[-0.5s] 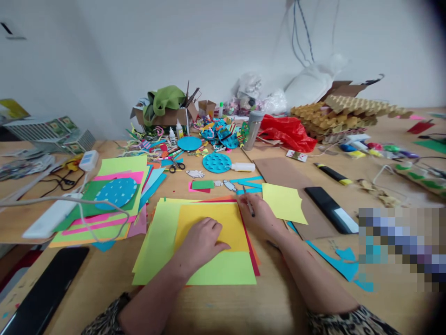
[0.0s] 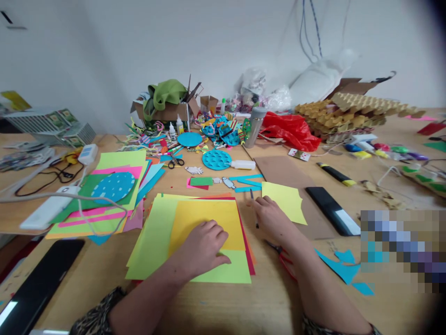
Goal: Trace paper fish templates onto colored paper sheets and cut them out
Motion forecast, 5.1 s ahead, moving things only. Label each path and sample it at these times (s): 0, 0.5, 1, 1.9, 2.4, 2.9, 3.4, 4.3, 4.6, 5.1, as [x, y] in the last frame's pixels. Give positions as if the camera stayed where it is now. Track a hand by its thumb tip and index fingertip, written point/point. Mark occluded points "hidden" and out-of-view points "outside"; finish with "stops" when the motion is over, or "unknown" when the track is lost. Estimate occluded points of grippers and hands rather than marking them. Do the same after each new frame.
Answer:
golden yellow paper sheet: [208, 224] [208, 224] [208, 224] [201, 207] [219, 219] [212, 217] [192, 185] [200, 191] [201, 192] [203, 194]
red-handled scissors: [283, 256] [283, 256] [283, 256] [277, 211] [252, 208] [249, 214] [244, 227] [238, 231] stops
left hand: [230, 264]/[226, 241] [223, 258]/[224, 246] [220, 249]/[222, 247] [201, 220]/[208, 219] [201, 214]/[206, 212] [189, 192]/[203, 198] [183, 192]/[177, 180] [191, 196]/[184, 184] stops
right hand: [261, 215]/[249, 209] [259, 218]/[249, 214] [282, 241]/[283, 242] [269, 214]/[275, 215] [240, 209]/[241, 212] [232, 219]/[244, 216] [230, 223]/[239, 230] [223, 232]/[241, 238] stops

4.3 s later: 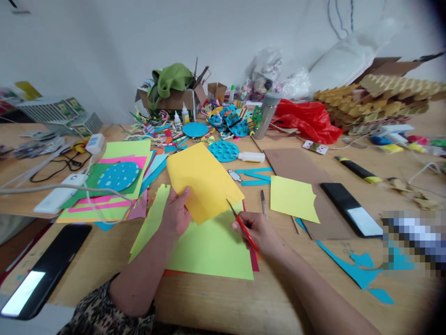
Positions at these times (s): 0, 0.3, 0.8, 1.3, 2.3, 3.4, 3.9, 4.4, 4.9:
golden yellow paper sheet: [203, 182] [205, 184] [206, 186] [207, 189] [208, 192] [209, 192] [211, 194] [213, 195] [214, 194]
left hand: [193, 187]/[187, 175] [194, 188]/[187, 175] [196, 189]/[189, 175] [198, 190]/[192, 177] [200, 192]/[194, 179] [202, 193]/[197, 180] [203, 193]/[197, 180] [205, 195]/[200, 182] [206, 195]/[200, 182]
right hand: [227, 226]/[245, 233] [227, 225]/[245, 233] [228, 225]/[245, 233] [228, 224]/[242, 234] [230, 221]/[241, 237] [234, 218]/[238, 238] [238, 214]/[237, 240] [235, 215]/[235, 239] [234, 214]/[234, 237]

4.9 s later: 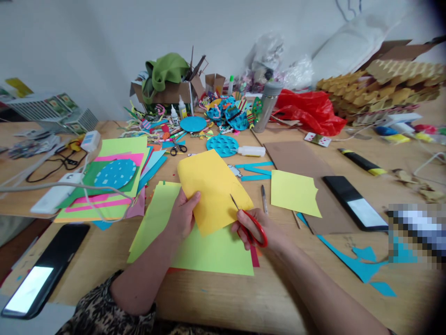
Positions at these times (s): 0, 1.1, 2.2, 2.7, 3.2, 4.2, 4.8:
golden yellow paper sheet: [213, 191] [212, 194] [214, 193] [212, 197] [216, 201] [203, 199] [211, 209]
red-handled scissors: [249, 221] [248, 221] [249, 220] [250, 220] [248, 220] [270, 228] [265, 240]
left hand: [204, 191]/[199, 179] [205, 193]/[200, 181] [208, 195]/[203, 182] [209, 196]/[205, 183] [210, 197]/[207, 186] [194, 195]/[193, 177] [203, 206]/[205, 185]
right hand: [234, 211]/[234, 234] [231, 213]/[236, 235] [234, 208]/[244, 241] [234, 208]/[245, 241] [233, 208]/[246, 240] [258, 229]/[262, 243] [252, 249]/[266, 252]

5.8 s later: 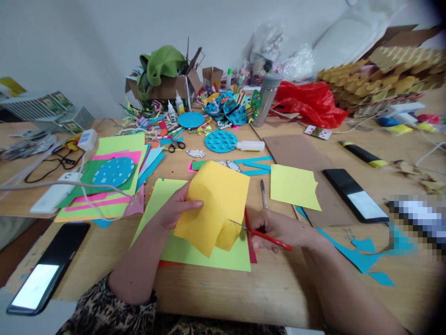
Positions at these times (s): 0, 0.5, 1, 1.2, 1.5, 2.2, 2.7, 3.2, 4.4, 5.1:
golden yellow paper sheet: [213, 206] [213, 207] [213, 208] [211, 202] [205, 188] [202, 193] [170, 179] [172, 179] hidden [144, 154]
red-handled scissors: [262, 235] [260, 236] [259, 237] [261, 232] [252, 204] [246, 209] [246, 181] [204, 153] hidden [160, 139]
small yellow paper piece: hidden hidden hidden hidden hidden [228, 218] [235, 188] [198, 155] hidden hidden
left hand: [204, 204]/[206, 184] [206, 205]/[208, 184] [207, 206]/[209, 185] [203, 201]/[204, 180] [195, 190]/[194, 174] [191, 186]/[192, 180] [161, 176]/[155, 172] [164, 176]/[158, 174] [173, 176]/[169, 174] [165, 184]/[163, 189]
right hand: [249, 248]/[265, 248] [247, 249]/[260, 250] [249, 252]/[263, 249] [251, 247]/[262, 244] [237, 210]/[246, 208] [230, 218]/[241, 211] [236, 185]/[242, 181] [203, 158]/[204, 155] unknown

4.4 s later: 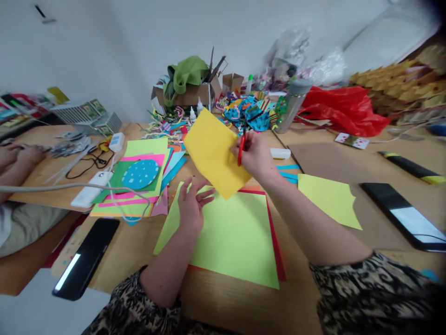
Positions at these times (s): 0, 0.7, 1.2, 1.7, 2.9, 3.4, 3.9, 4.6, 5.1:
golden yellow paper sheet: hidden [171, 157] [159, 160] [156, 179] stops
red-handled scissors: hidden [185, 143] [177, 145] [238, 158] [298, 219] [309, 256] [312, 263] stops
left hand: [200, 180]/[194, 177] [193, 187]/[191, 192] [171, 182]/[155, 165] [190, 191]/[191, 184] [210, 216]/[209, 217] [208, 224]/[210, 220] [229, 226]/[226, 226] stops

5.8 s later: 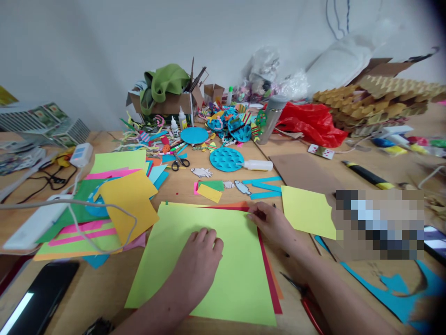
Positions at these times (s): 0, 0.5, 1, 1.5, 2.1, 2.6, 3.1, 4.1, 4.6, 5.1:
small finned paper fish template: [229, 184] [229, 184] [228, 185] [230, 183] [252, 214] [247, 216] [244, 220] stops
left hand: [215, 252]/[216, 250] [214, 252]/[217, 249] [215, 253]/[217, 248] [215, 253]/[216, 248] [217, 254]/[217, 250] [230, 269]/[227, 250] [233, 243]/[231, 243] [233, 243]/[232, 241] [244, 244]/[244, 233] [248, 249]/[246, 227]
right hand: [249, 214]/[251, 216] [252, 203]/[252, 208] [231, 188]/[227, 181] [233, 187]/[229, 181] [253, 215]/[257, 212] [252, 217]/[254, 221] [250, 220]/[249, 226] [251, 221]/[248, 223] [253, 220]/[249, 223] [256, 220]/[250, 218]

